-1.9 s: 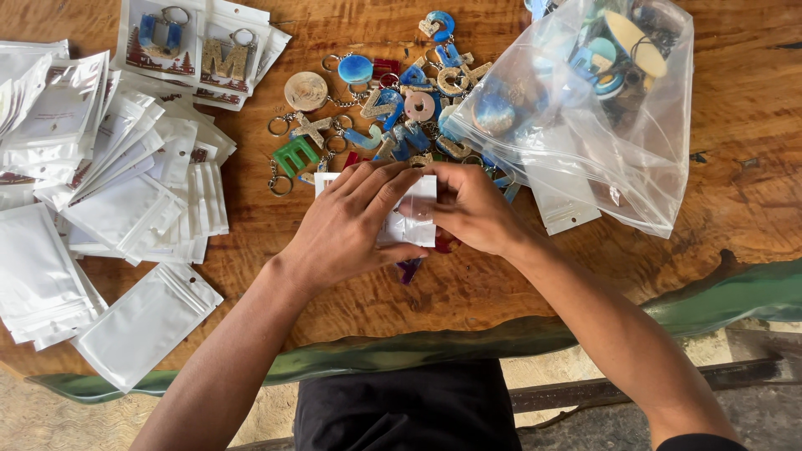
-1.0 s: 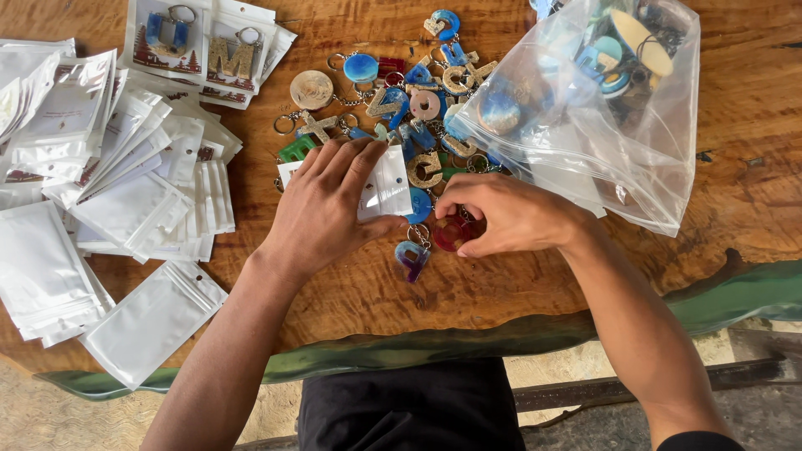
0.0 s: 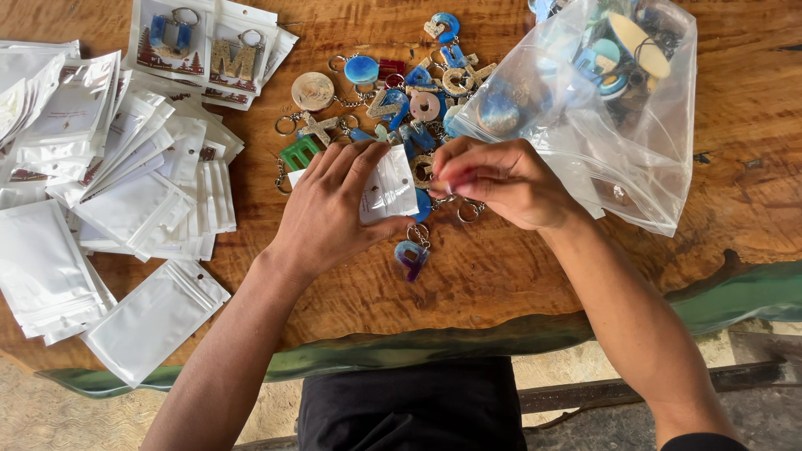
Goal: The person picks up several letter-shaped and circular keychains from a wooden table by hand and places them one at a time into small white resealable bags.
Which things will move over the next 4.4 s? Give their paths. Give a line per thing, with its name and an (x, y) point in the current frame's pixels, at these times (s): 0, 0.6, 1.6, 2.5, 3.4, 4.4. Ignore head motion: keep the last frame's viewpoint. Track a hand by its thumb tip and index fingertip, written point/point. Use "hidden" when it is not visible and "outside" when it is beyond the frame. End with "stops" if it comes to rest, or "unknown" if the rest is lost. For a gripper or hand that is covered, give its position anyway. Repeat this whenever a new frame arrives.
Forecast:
red letter O keychain: (469, 178) (430, 171) (409, 195) (408, 203) stops
small white resealable bag: (361, 187) (367, 192) (367, 198) (389, 210) (411, 199) (418, 202)
left hand: (416, 223)/(385, 144) (422, 226)/(390, 147) (425, 231)/(398, 154) (441, 251)/(412, 161) (399, 193)/(398, 168) (378, 194)/(389, 162)
right hand: (459, 188)/(441, 177) (437, 189)/(424, 164) (431, 198)/(427, 180) (424, 220)/(414, 207) (428, 209)/(429, 194) (433, 196)/(435, 193)

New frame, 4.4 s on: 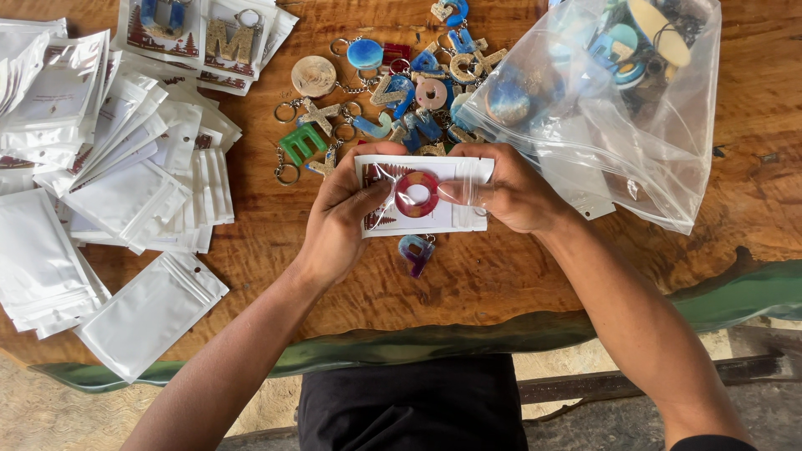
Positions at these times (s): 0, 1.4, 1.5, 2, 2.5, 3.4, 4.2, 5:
red letter O keychain: (416, 194) (404, 189) (400, 184) (399, 184) (389, 174) (429, 255) (422, 254) (411, 240)
small white resealable bag: (424, 194) (427, 189) (422, 184) (420, 184) (408, 166) (432, 235) (426, 234) (415, 220)
left hand: (382, 185)/(394, 151) (398, 199)/(402, 151) (398, 196)/(399, 149) (417, 196)/(393, 149) (420, 196)/(371, 133) (422, 195)/(412, 207) (408, 185)/(394, 199) (397, 177)/(381, 183)
right hand: (439, 188)/(442, 185) (454, 176)/(447, 177) (459, 171)/(450, 171) (455, 166)/(451, 168) (468, 153)/(453, 161) (428, 204)/(431, 209) (432, 201)/(437, 204) (436, 192)/(439, 194)

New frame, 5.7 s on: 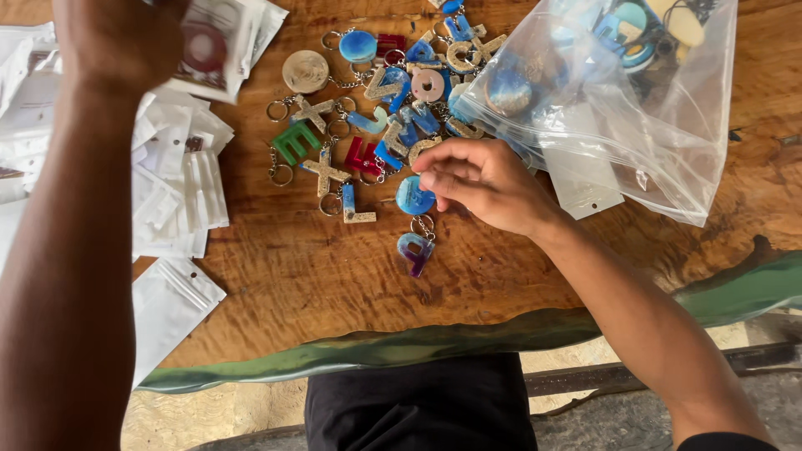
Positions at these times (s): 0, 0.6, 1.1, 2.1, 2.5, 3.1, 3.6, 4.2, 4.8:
red letter O keychain: (200, 48) (209, 40) (217, 33) (203, 34) stops
blue and purple letter P keychain: (415, 253) (415, 253) (415, 253) (416, 250) (433, 196) (495, 162) (482, 166) (469, 183) (470, 184)
small white resealable bag: (207, 38) (238, 33) (229, 27) (208, 22) stops
small white resealable bag: (157, 316) (157, 316) (157, 316) (144, 287) (174, 256) (400, 160) (384, 158) (370, 188) (386, 197)
left hand: outside/(157, 3) (246, 37)/(210, 23) (233, 43)/(199, 29) (169, 319)/(152, 283) (170, 269)/(177, 254) (358, 140)/(362, 177) (401, 187)/(370, 165) (404, 201)/(377, 228) (429, 236)/(397, 180)
right hand: (422, 186)/(413, 172) (421, 186)/(411, 178) (420, 192)/(411, 181) (422, 275)/(403, 237) (447, 194)/(412, 197) (454, 146)/(451, 159) (430, 167)/(454, 189) (415, 193)/(423, 210) (421, 207)/(426, 211)

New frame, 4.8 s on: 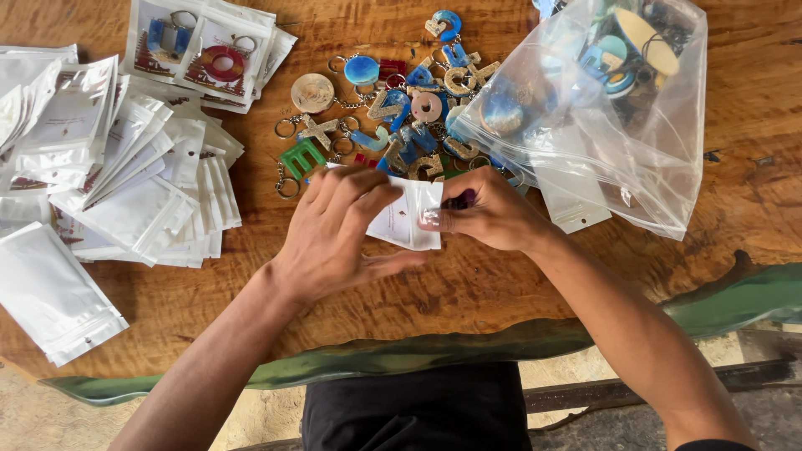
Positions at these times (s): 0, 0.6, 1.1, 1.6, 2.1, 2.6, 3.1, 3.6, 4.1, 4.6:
blue and purple letter P keychain: (462, 199) (463, 195) (459, 198) (449, 180) (441, 182) (436, 186) (436, 192) (418, 214) (415, 227) (411, 209)
small white resealable bag: (386, 210) (388, 208) (392, 214) (379, 199) (367, 188) (365, 189) (373, 199) (385, 208) (396, 219) (411, 201)
left hand: (424, 247)/(395, 196) (422, 247)/(407, 173) (428, 251)/(416, 184) (418, 239)/(401, 164) (405, 225)/(383, 151) (404, 225)/(382, 150) (413, 237)/(398, 160) (425, 245)/(411, 172) (439, 260)/(425, 187) (349, 165)/(353, 137)
right hand: (417, 221)/(422, 224) (421, 218)/(428, 223) (420, 218)/(429, 223) (437, 209)/(434, 173) (453, 207)/(441, 156) (452, 193)/(431, 148) (446, 183)/(436, 169) (433, 203)/(426, 174) (422, 223)/(415, 207) (433, 208)/(431, 206)

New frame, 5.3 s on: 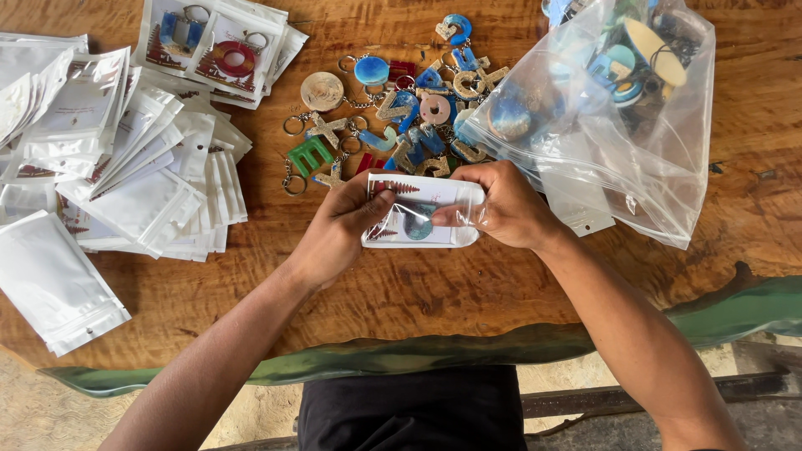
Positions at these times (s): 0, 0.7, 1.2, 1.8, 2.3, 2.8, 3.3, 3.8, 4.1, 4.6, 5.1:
blue and purple letter P keychain: (415, 219) (413, 218) (410, 207) (399, 197) (412, 216) (394, 191) (411, 269) (424, 268) (424, 264) (375, 234) (361, 226)
small white resealable bag: (424, 212) (422, 209) (414, 202) (408, 189) (424, 210) (406, 182) (420, 254) (424, 250) (423, 246) (372, 218) (357, 207)
left hand: (393, 192)/(408, 199) (397, 198)/(407, 189) (395, 193)/(402, 174) (386, 179)/(387, 154) (405, 204)/(409, 182) (392, 179)/(386, 164) (409, 221)/(407, 221) (413, 208)/(398, 230) (404, 199)/(393, 225) (339, 170)/(348, 179) (328, 154)/(332, 185)
right hand: (435, 217)/(445, 208) (435, 214)/(447, 207) (444, 210)/(442, 200) (447, 193)/(443, 190) (436, 209)/(446, 211) (456, 164)/(450, 184) (435, 223)/(440, 238) (427, 214)/(453, 233) (428, 214)/(454, 233) (452, 192)/(460, 206) (431, 207)/(422, 213)

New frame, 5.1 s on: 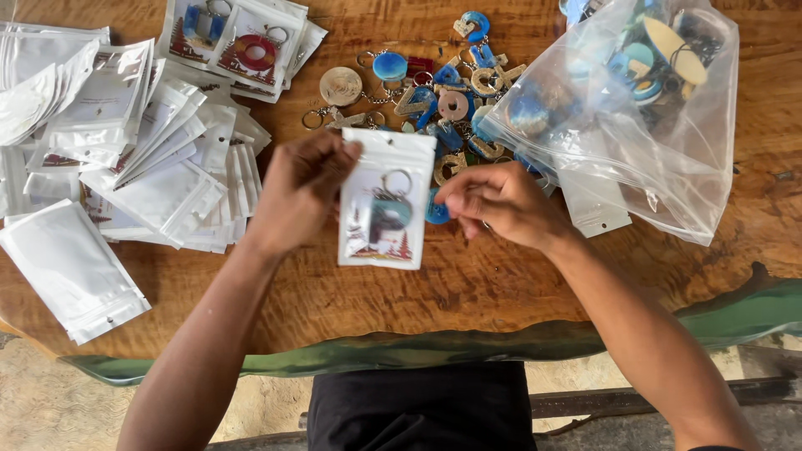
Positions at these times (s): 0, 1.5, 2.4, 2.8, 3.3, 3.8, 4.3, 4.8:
blue and purple letter P keychain: (390, 218) (190, 19) (197, 20) stops
small white resealable bag: (386, 198) (195, 14) stops
small white resealable bag: (74, 271) (74, 271) (63, 283) (258, 246) (438, 208) (329, 136) (269, 160) (269, 160)
small white resealable bag: hidden hidden (74, 296) (258, 243) (457, 183) (461, 170) (447, 186) (446, 224)
left hand: (352, 146)/(354, 178) (143, 2)/outside (94, 273)/(27, 278) (245, 243)/(196, 243) (436, 207)/(450, 208) (315, 147)/(342, 139) (219, 150)/(269, 136) (418, 222)/(410, 241)
right hand: (452, 201)/(442, 207) (443, 204)/(432, 201) (446, 204)/(433, 200) (458, 190)/(433, 202) (463, 178)/(450, 181) (470, 167)/(459, 158) (461, 188)/(445, 173) (450, 220)/(441, 185)

